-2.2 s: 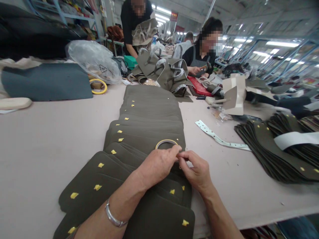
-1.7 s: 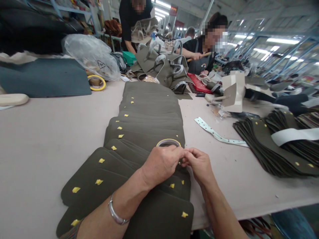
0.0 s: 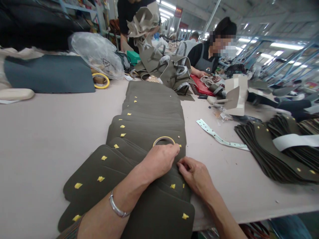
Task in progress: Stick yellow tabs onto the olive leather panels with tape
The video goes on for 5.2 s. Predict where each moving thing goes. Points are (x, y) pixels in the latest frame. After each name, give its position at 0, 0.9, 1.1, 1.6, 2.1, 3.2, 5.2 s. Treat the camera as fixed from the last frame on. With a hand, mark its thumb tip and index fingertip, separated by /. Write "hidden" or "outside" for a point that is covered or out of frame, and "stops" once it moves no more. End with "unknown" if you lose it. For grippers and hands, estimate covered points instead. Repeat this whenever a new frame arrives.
yellow tape roll: (164, 146) (168, 146) (166, 145) (164, 137) (159, 139) hidden (168, 145)
left hand: (175, 153)/(175, 156) (177, 154)/(181, 152) (176, 151)/(176, 154) (173, 141)/(174, 146) (169, 145)/(170, 147) unknown
right hand: (182, 165)/(179, 168) (185, 155)/(180, 156) (183, 153)/(179, 154) (179, 138)/(178, 140) (179, 137)/(178, 138) (179, 137)/(175, 136) (190, 147)/(188, 157)

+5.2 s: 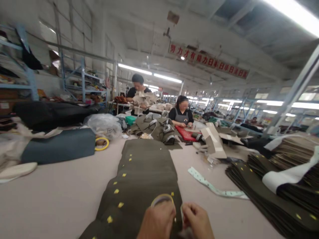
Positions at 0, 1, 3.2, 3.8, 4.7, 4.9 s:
yellow tape roll: (162, 204) (154, 206) hidden (147, 189) (149, 194) (149, 195)
left hand: (168, 206)/(171, 213) (165, 213)/(166, 216) unknown
right hand: (183, 203)/(184, 217) (179, 216)/(178, 215) unknown

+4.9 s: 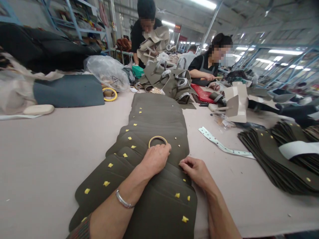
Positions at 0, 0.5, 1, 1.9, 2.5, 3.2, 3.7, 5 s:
yellow tape roll: (158, 145) (158, 146) (158, 146) (167, 148) (170, 150) (163, 147) (162, 148) (167, 151)
left hand: (168, 154)/(169, 152) (168, 154)/(168, 153) (169, 154)/(169, 153) (174, 157)/(179, 147) (177, 155)/(178, 158) (171, 155)/(173, 157) (170, 155)/(171, 157) (176, 158)/(176, 158)
right hand: (182, 164)/(180, 168) (185, 163)/(183, 160) (180, 163)/(178, 166) (180, 156)/(175, 158) (182, 153)/(181, 155) (180, 152)/(179, 150) (180, 153)/(178, 154) (181, 159)/(179, 160)

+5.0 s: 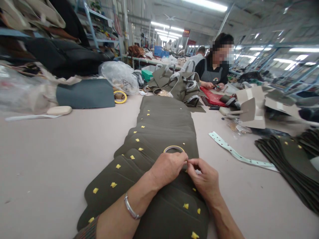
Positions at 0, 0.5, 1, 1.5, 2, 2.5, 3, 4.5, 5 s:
yellow tape roll: (174, 155) (173, 151) (167, 150) (167, 150) (167, 150) (167, 150) (172, 152) (166, 145) (167, 146)
small yellow tape tab: hidden (196, 158) (185, 165) (185, 165) (184, 164) hidden hidden (184, 167) (184, 167)
left hand: (184, 163)/(184, 163) (184, 159)/(183, 160) (177, 158)/(178, 160) (176, 159)/(178, 159) (176, 159)/(179, 159) (176, 158)/(178, 159) (182, 161)/(189, 147) (175, 153)/(177, 155) (174, 154)/(177, 155)
right hand: (190, 164)/(187, 166) (194, 158)/(194, 159) (187, 163)/(187, 166) (186, 164)/(185, 160) (186, 165)/(184, 167) (185, 162)/(187, 166) (189, 161)/(186, 154) (184, 146)/(181, 147) (186, 150)/(184, 150)

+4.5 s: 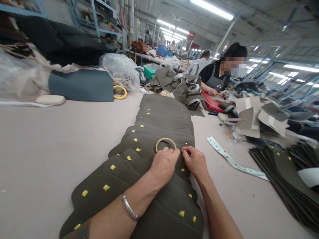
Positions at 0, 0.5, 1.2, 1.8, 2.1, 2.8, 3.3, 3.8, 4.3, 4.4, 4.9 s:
yellow tape roll: (166, 147) (166, 149) (165, 150) (173, 154) (173, 155) (172, 151) (169, 151) (171, 158) (171, 162) stops
small yellow tape tab: hidden hidden hidden hidden hidden (198, 159) (189, 161) (192, 173) (186, 186) stops
left hand: (174, 156)/(176, 158) (173, 157)/(176, 159) (172, 159)/(177, 161) (181, 163)/(189, 150) (182, 164)/(188, 155) (182, 156)/(181, 160) (176, 160)/(179, 162) (178, 171)/(180, 173) (178, 176)/(180, 178) stops
right hand: (184, 150)/(181, 151) (186, 154)/(183, 154) (186, 157)/(182, 161) (190, 164)/(185, 160) (188, 164)/(183, 163) (196, 157)/(195, 159) (190, 160)/(188, 162) (193, 173)/(191, 175) (189, 188)/(185, 193) (188, 188)/(184, 193) (192, 191)/(187, 194)

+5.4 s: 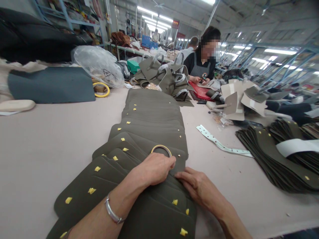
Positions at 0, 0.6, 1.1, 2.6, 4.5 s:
yellow tape roll: (161, 154) (162, 154) (166, 154) (158, 148) (167, 150)
small yellow tape tab: hidden hidden (178, 158) (181, 157) (190, 158)
left hand: (169, 167)/(170, 169) (170, 166)/(172, 168) (176, 164)/(184, 151) (166, 155)/(169, 158) (181, 158)/(180, 159)
right hand: (183, 180)/(174, 180) (182, 178)/(180, 182) (183, 163)/(178, 160) (183, 154)/(182, 158) unknown

